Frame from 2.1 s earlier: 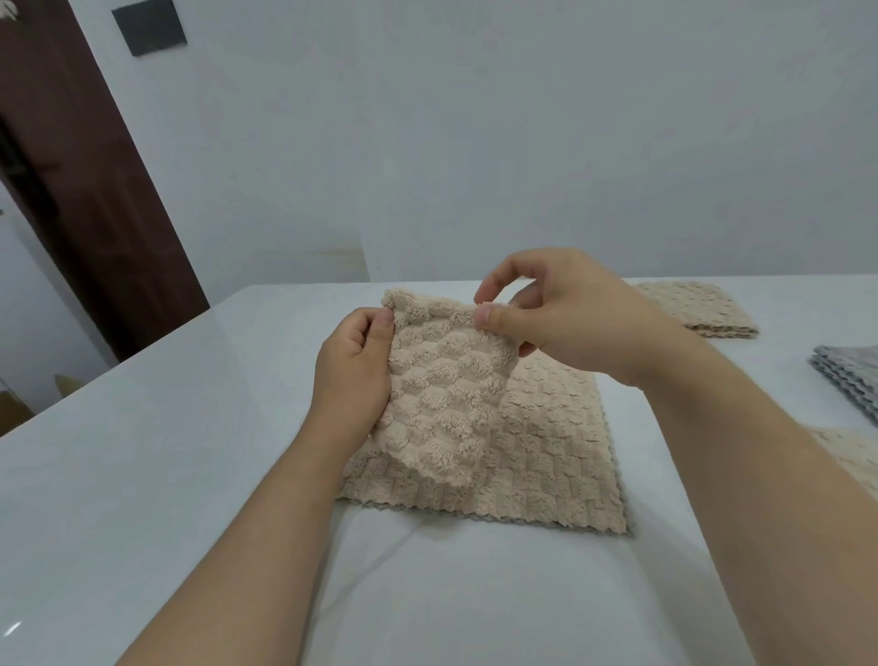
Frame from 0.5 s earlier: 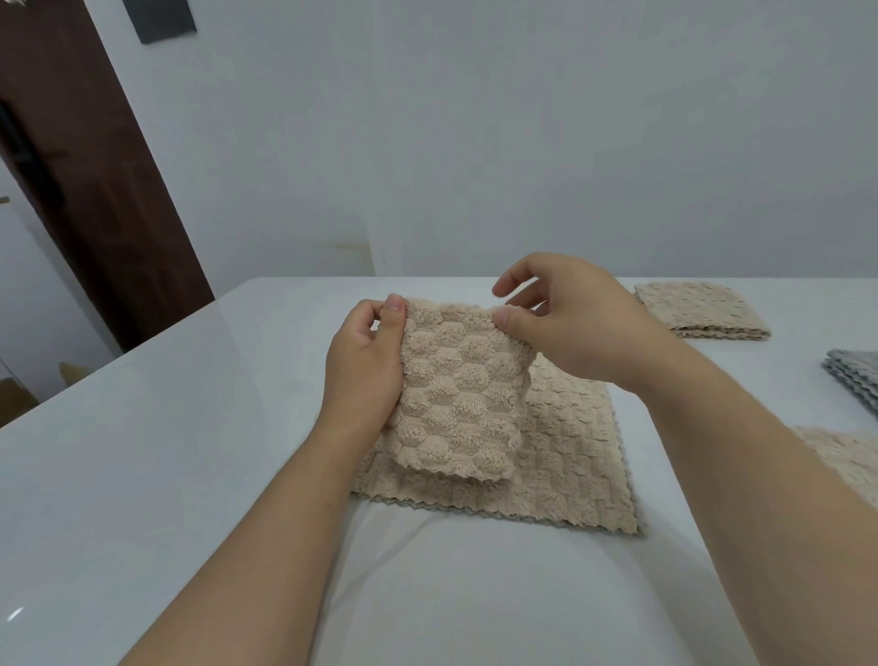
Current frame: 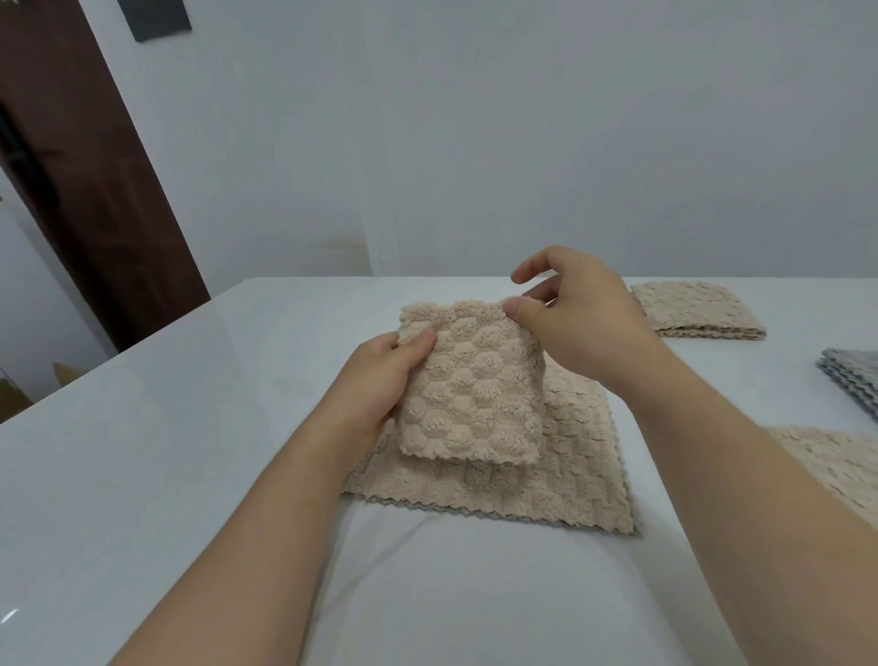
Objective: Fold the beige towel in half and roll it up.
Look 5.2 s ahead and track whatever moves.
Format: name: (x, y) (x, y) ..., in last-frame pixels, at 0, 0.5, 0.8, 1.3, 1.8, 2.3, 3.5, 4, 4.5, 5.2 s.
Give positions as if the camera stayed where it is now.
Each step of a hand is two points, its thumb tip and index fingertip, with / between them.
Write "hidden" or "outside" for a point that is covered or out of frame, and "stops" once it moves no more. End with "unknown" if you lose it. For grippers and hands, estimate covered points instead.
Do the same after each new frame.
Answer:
beige textured towel: (472, 382) (400, 370) (405, 366) (408, 368) (396, 355) (441, 356) (449, 362) (456, 381) stops
left hand: (436, 331)/(441, 345) (360, 338)/(372, 353) (359, 336)/(372, 349) (350, 331)/(361, 349) (340, 302)/(349, 318) (413, 292)/(408, 312) (422, 320)/(417, 322) (403, 304)/(413, 318) (407, 305)/(415, 328) (396, 316)/(399, 339)
right hand: (510, 292)/(517, 275) (434, 355)/(446, 328) (424, 378)/(446, 331) (464, 373)/(455, 338) (464, 385)/(459, 347) (494, 308)/(459, 348) (518, 282)/(499, 340) (514, 292)/(503, 322) (513, 291)/(505, 321) (508, 305)/(501, 341)

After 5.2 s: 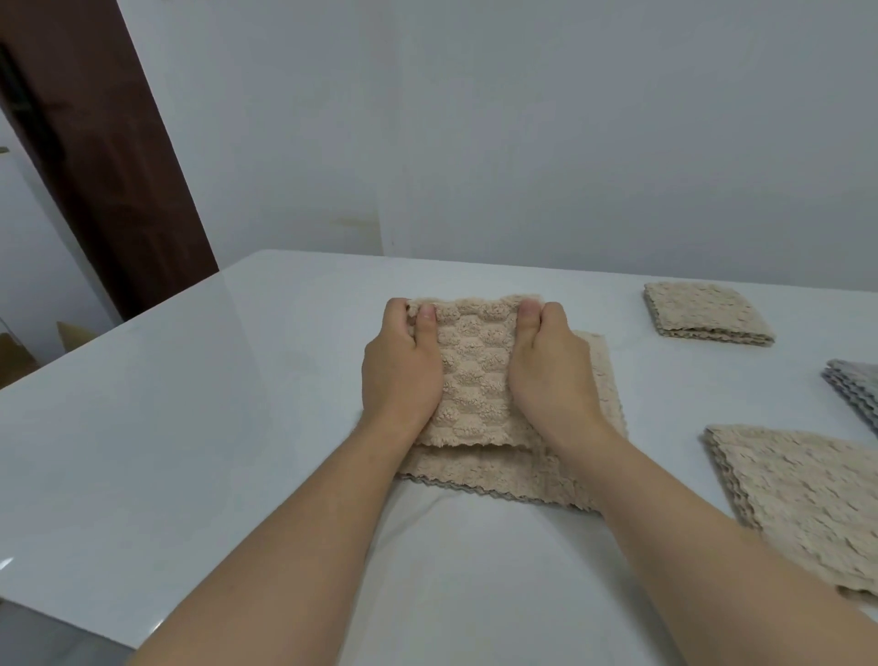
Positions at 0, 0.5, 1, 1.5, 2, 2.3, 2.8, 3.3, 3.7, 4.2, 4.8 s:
beige textured towel: (476, 371) (419, 295) (377, 272) (374, 295) (376, 295) (377, 296) (370, 288) stops
beige textured towel: (499, 464) (499, 464) (499, 464) (499, 464) (499, 464) (499, 464) (499, 464) (499, 464) (495, 409) stops
left hand: (422, 300)/(423, 323) (381, 244)/(376, 259) (358, 240)/(353, 244) (355, 266)/(355, 268) (367, 276)/(372, 264) (366, 279)/(367, 268) (380, 312)/(386, 318) (440, 358)/(426, 368) (412, 362)/(411, 354) (428, 350)/(436, 342) (418, 364)/(457, 343)
right hand: (534, 296)/(523, 331) (458, 265)/(460, 267) (405, 270)/(407, 265) (403, 287)/(407, 281) (386, 280)/(396, 269) (391, 283)/(402, 270) (473, 308)/(463, 306) (604, 376)/(602, 398) (607, 374)/(616, 402) (600, 372)/(599, 374) (595, 390)/(557, 344)

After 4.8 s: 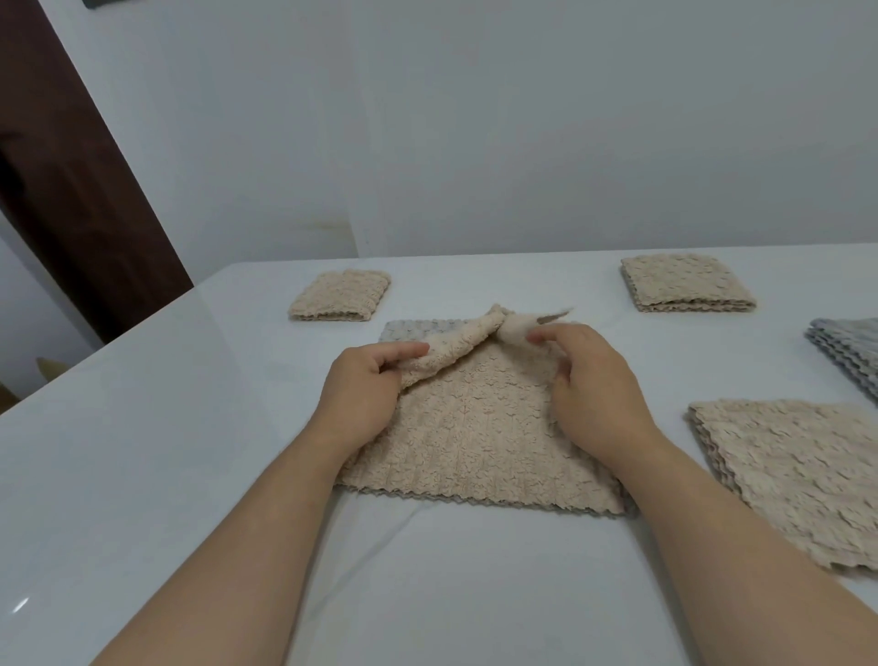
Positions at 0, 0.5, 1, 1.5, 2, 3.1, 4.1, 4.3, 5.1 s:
beige textured towel: (480, 401) (477, 399) (475, 391) (473, 410) (472, 414) (470, 429) (462, 427) stops
left hand: (388, 371)/(426, 344) (417, 343)/(405, 348) (383, 362)/(387, 321) (360, 374)/(395, 348) (350, 363)/(387, 351) (380, 436)/(393, 384) (374, 356)/(370, 349) (377, 373)/(386, 371) (371, 376)/(372, 366)
right hand: (573, 379)/(530, 335) (528, 357)/(542, 356) (563, 351)/(553, 322) (578, 386)/(563, 355) (584, 359)/(576, 374) (569, 414)/(558, 403) (551, 384)/(542, 366) (554, 390)/(542, 382) (571, 376)/(570, 386)

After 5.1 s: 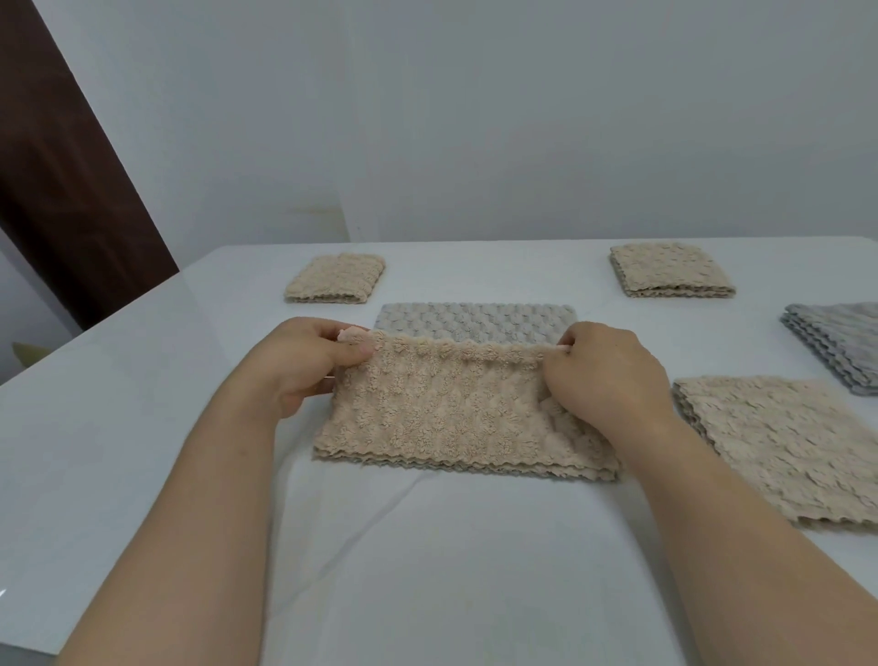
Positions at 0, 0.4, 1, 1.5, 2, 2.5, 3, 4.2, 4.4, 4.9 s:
beige textured towel: (460, 402) (468, 358) (468, 334) (474, 350) (468, 375) (467, 340) (466, 367) stops
left hand: (372, 353)/(372, 344) (360, 302)/(355, 297) (337, 265)/(337, 279) (339, 276)/(349, 293) (366, 304)/(372, 333) (362, 314)/(368, 283) (394, 411)/(391, 387) (402, 425)/(383, 411) (436, 365)/(414, 367) (467, 367)/(462, 329)
right hand: (566, 354)/(564, 363) (595, 303)/(591, 312) (619, 269)/(602, 294) (625, 277)/(604, 294) (592, 296)/(591, 304) (590, 308)/(585, 286) (545, 384)/(532, 341) (521, 388)/(519, 400) (508, 356)/(511, 366) (477, 369)/(485, 328)

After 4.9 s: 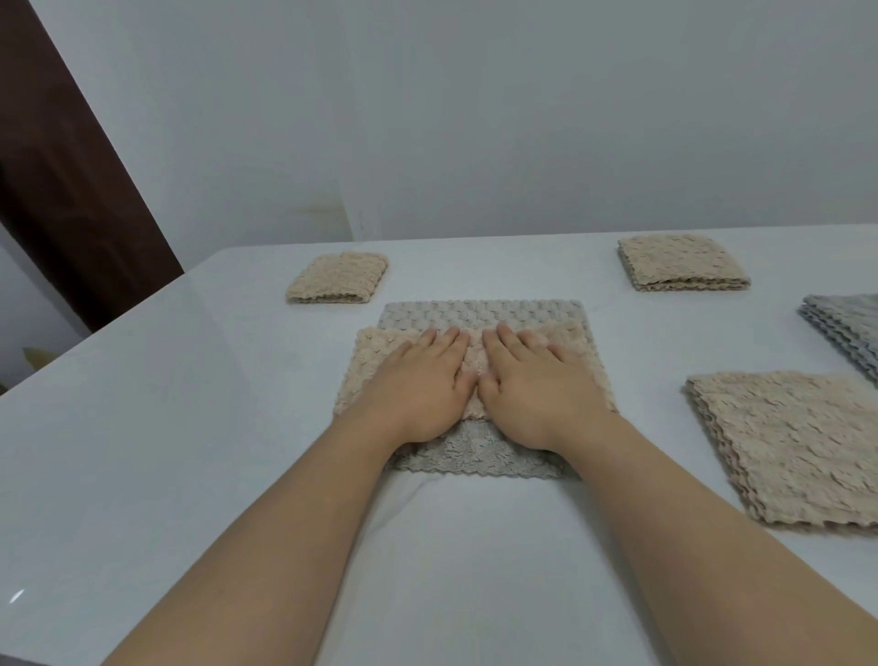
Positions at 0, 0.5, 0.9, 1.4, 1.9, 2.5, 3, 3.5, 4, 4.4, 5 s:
beige textured towel: (473, 369) (472, 371) (474, 372) (471, 374) (472, 369) (458, 356) (445, 354) (443, 352) (450, 329) (454, 328) (433, 333)
left hand: (472, 366)/(466, 327) (426, 340)/(407, 330) (366, 338)/(379, 331) (370, 335)/(373, 339) (367, 313)/(365, 320) (385, 300)/(363, 301) (398, 281)/(392, 268) (392, 280)/(384, 269) (446, 294)/(415, 255) (434, 281)/(422, 289) (400, 268)/(406, 273)
right hand: (482, 368)/(489, 326) (522, 342)/(553, 322) (577, 347)/(562, 343) (559, 325)/(556, 323) (568, 315)/(562, 320) (490, 279)/(499, 303) (432, 283)/(439, 294) (422, 282)/(424, 261) (428, 253)/(445, 244) (425, 254)/(437, 241) (441, 260)/(463, 266)

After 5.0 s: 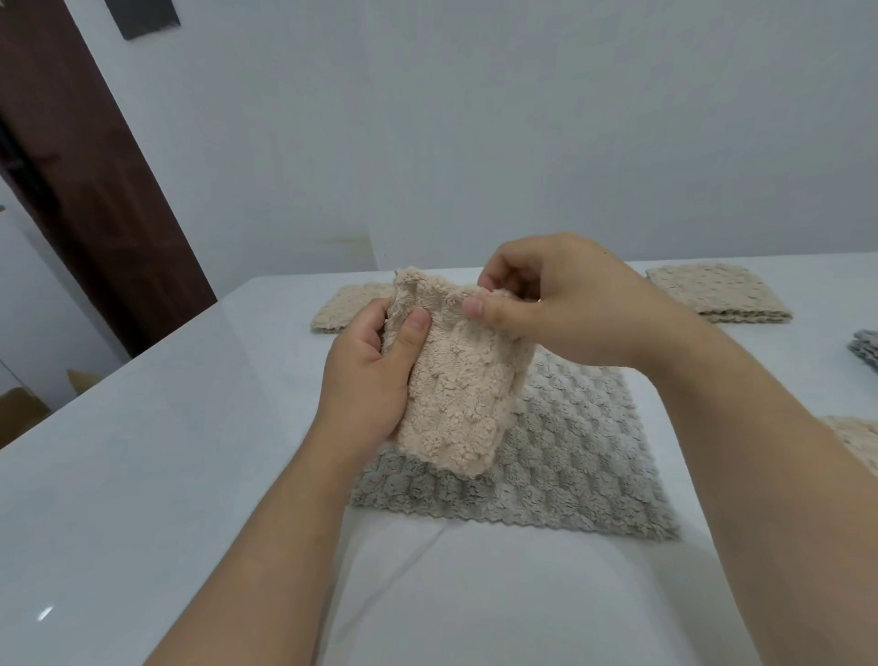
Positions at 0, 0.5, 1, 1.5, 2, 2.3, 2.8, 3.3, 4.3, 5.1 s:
beige textured towel: (456, 373) (469, 378) (475, 381) (468, 404) (476, 404) (448, 404) (431, 399) (429, 392) (425, 392) (445, 395)
left hand: (422, 307)/(428, 311) (430, 307)/(434, 315) (438, 310)/(433, 332) (405, 301)/(413, 326) (427, 322)/(431, 356) (399, 324)/(400, 350) (382, 359)/(393, 384) (379, 355)/(394, 369) (392, 360)/(405, 358) (395, 354)/(420, 367)
right hand: (464, 300)/(486, 306) (475, 295)/(501, 296) (474, 310)/(492, 312) (457, 314)/(484, 321) (467, 318)/(493, 330) (471, 326)/(475, 310) (438, 467)/(463, 405) (469, 439)/(474, 397) (459, 425)/(475, 403) (480, 434)/(493, 349)

